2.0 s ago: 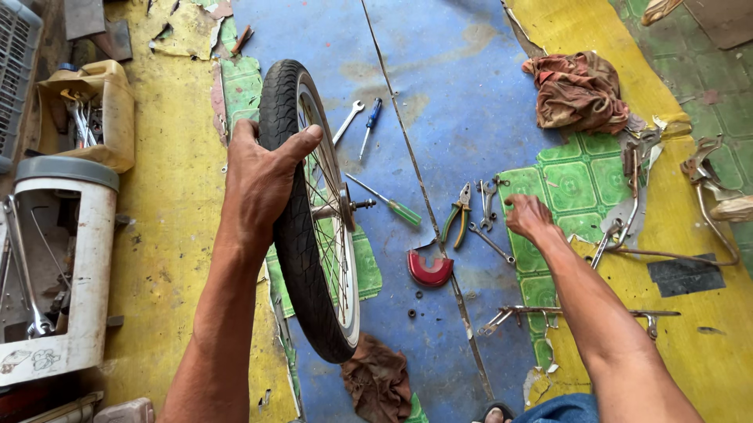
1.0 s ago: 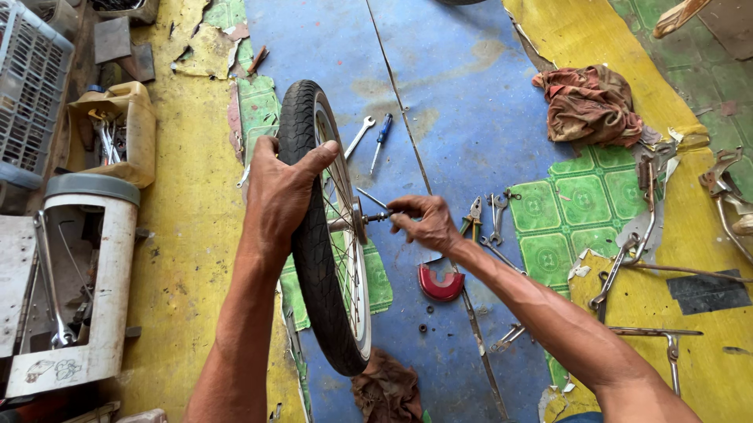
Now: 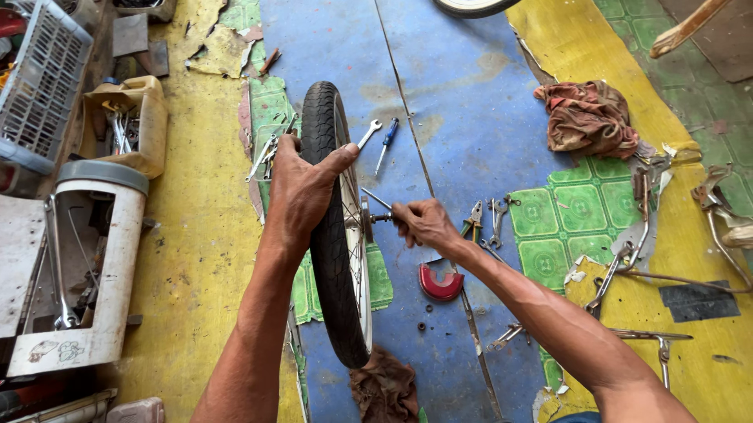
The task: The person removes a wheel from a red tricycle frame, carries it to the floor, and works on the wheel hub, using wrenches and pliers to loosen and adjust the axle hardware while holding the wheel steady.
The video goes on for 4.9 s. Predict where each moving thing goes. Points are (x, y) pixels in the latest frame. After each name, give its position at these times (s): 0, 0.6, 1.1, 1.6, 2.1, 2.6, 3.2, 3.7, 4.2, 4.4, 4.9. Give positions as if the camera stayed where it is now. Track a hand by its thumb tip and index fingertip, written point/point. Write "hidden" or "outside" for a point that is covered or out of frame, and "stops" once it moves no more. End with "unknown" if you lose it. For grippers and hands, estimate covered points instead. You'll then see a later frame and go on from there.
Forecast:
small spoked wheel with black tire: (341, 223) (344, 222) (343, 222) (340, 220) (337, 218) (344, 216) (349, 210) (390, 221) (376, 226) (341, 233) (351, 217)
thin small metal wrench: (493, 216) (493, 216) (493, 216) (493, 216) (493, 216) (493, 216) (492, 204) (394, 68) (57, 175) outside outside
left hand: (352, 149)/(315, 149) (359, 147)/(315, 145) (357, 149)/(315, 144) (347, 146)/(314, 146) (334, 145)/(308, 143) (345, 145)/(316, 145) (362, 138)/(324, 139) (419, 122)/(370, 102) (368, 100)/(369, 103) (200, 133)/(230, 140) outside
right hand: (394, 207)/(396, 224) (396, 211)/(395, 217) (395, 209)/(397, 224) (394, 212)/(390, 216) (383, 206)/(383, 222) (496, 216)/(504, 224) (479, 208)/(485, 215) (422, 109)/(418, 106) (391, 131)/(389, 120) (357, 148)/(350, 130) (358, 143)/(347, 131)

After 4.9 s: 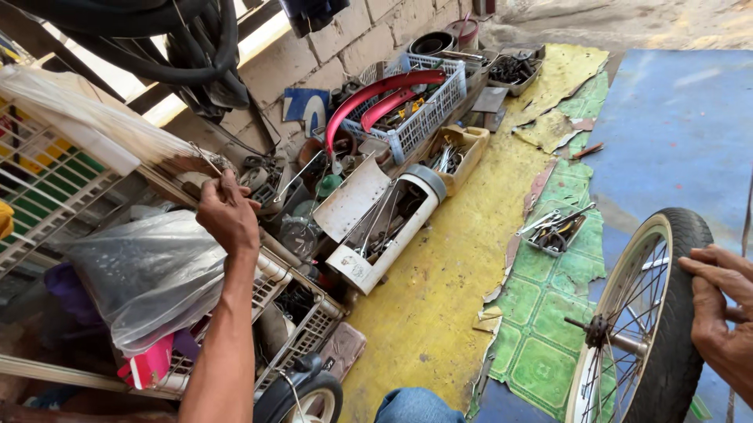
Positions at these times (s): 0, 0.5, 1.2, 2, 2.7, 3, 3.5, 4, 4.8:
small spoked wheel with black tire: (635, 341) (636, 346) (669, 363) (701, 349) (674, 366) (671, 366) (657, 341) (638, 352) (632, 340)
small metal axle nut: hidden hidden (746, 400) outside (750, 401) (747, 401) hidden hidden hidden
small dark axle washer fitting: outside outside outside outside outside outside outside (687, 416) (644, 380)
left hand: (229, 159)/(241, 174) (327, 216)/(341, 229) (735, 295)/(695, 239) (737, 289)/(724, 235) (743, 305)/(742, 269) (745, 303)/(689, 316) (702, 341)/(636, 286) (727, 316)/(654, 281) (710, 303)/(643, 275)
right hand: (697, 280)/(689, 262) (694, 291)/(688, 268) (747, 333)/outside outside outside outside outside (677, 414)/(670, 410) (647, 384)/(638, 374)

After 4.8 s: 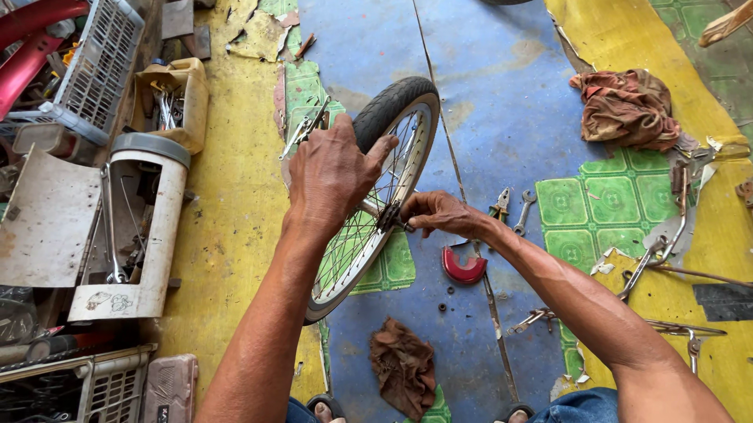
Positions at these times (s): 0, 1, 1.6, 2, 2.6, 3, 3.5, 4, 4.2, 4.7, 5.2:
small dark ring nut: (451, 290) hidden hidden (417, 218) (413, 217) (409, 213) (408, 214) (410, 215) (415, 216) (413, 216) (406, 215)
left hand: (394, 138)/(350, 140) (373, 117)/(331, 129) (379, 121)/(333, 131) (383, 119)/(338, 132) (387, 119)/(341, 130) (382, 117)/(336, 129) (380, 116)/(336, 128) (383, 117)/(337, 129) (388, 116)/(341, 127) stops
right hand: (409, 222)/(403, 219) (449, 296)/(442, 288) (450, 293)/(446, 287) (422, 212)/(420, 214) (419, 213)/(414, 209) (412, 219)/(410, 207) (410, 221)/(409, 208) (412, 210)/(412, 225) (424, 201)/(417, 220) (431, 201)/(417, 220) (412, 217)/(420, 215)

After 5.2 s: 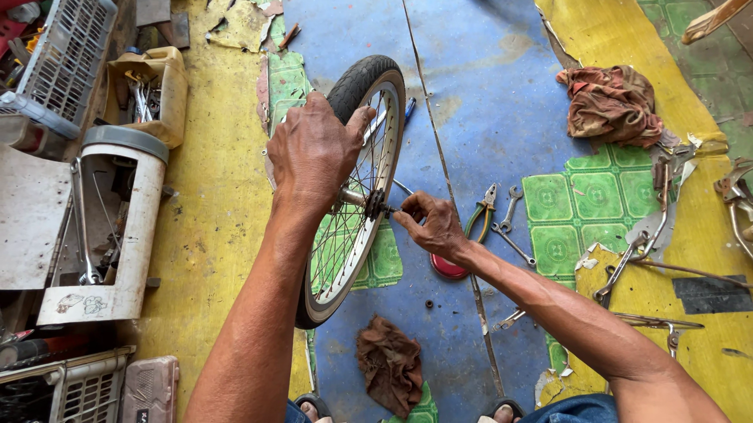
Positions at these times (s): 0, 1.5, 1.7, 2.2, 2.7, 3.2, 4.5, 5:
right hand: (398, 214)/(406, 212) (399, 205)/(400, 223) (398, 202)/(399, 227) (401, 201)/(402, 220) stops

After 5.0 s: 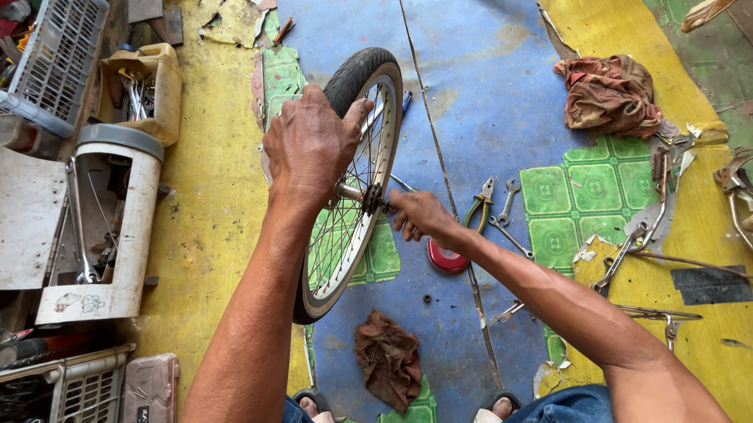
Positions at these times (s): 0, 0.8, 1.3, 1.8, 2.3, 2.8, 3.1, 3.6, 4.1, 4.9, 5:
small dark hex nut: (427, 298) (427, 298) (427, 298) (427, 298) (427, 298) (411, 240) (407, 206) (399, 206) stops
right hand: (392, 200)/(397, 215) (395, 195)/(397, 220) (394, 199)/(397, 206) (393, 200)/(396, 211) (422, 291)/(431, 279) (406, 245)/(407, 243) (406, 209)/(408, 199) (398, 213)/(400, 202) (398, 202)/(400, 217) (400, 192)/(398, 220) (407, 187)/(400, 211)

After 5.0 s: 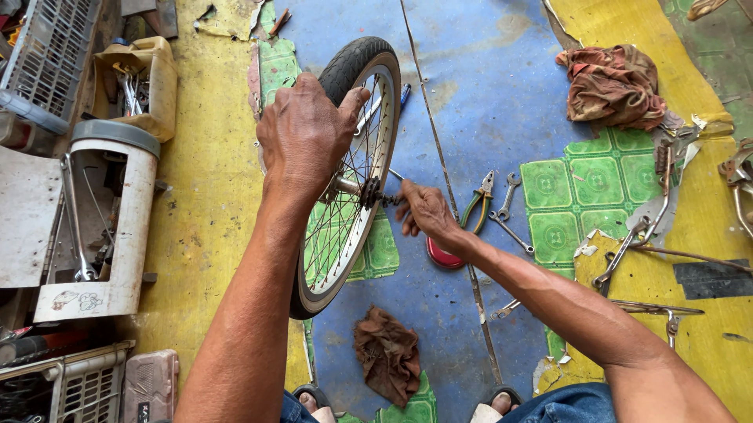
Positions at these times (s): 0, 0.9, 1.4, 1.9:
right hand: (405, 182)/(399, 206) (393, 203)/(399, 212) (401, 191)/(398, 200) (392, 196)/(396, 204)

